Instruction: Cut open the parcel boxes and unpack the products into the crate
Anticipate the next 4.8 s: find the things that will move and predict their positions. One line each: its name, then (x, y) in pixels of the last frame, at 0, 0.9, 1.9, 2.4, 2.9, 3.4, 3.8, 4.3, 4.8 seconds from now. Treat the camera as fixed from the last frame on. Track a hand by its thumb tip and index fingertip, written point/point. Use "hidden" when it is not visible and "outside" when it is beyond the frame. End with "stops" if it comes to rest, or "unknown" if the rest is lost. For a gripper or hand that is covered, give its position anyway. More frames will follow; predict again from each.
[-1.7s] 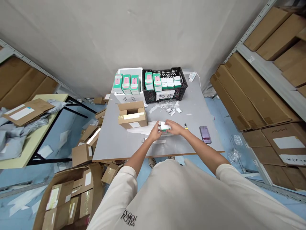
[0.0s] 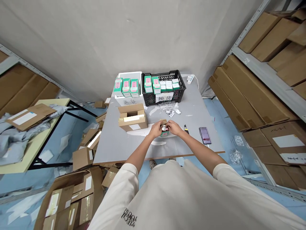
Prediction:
left hand: (161, 129)/(164, 122) (162, 134)/(160, 119) (171, 126)/(167, 116) (170, 123)/(165, 113) (170, 122)/(165, 115) (169, 122)/(164, 114) (169, 122)/(164, 115) (168, 122)/(163, 115) (167, 120)/(162, 114)
right hand: (169, 127)/(166, 128) (164, 130)/(164, 126) (171, 110)/(175, 104) (171, 115)/(168, 110) (170, 115)/(171, 115) (168, 117)/(170, 115) stops

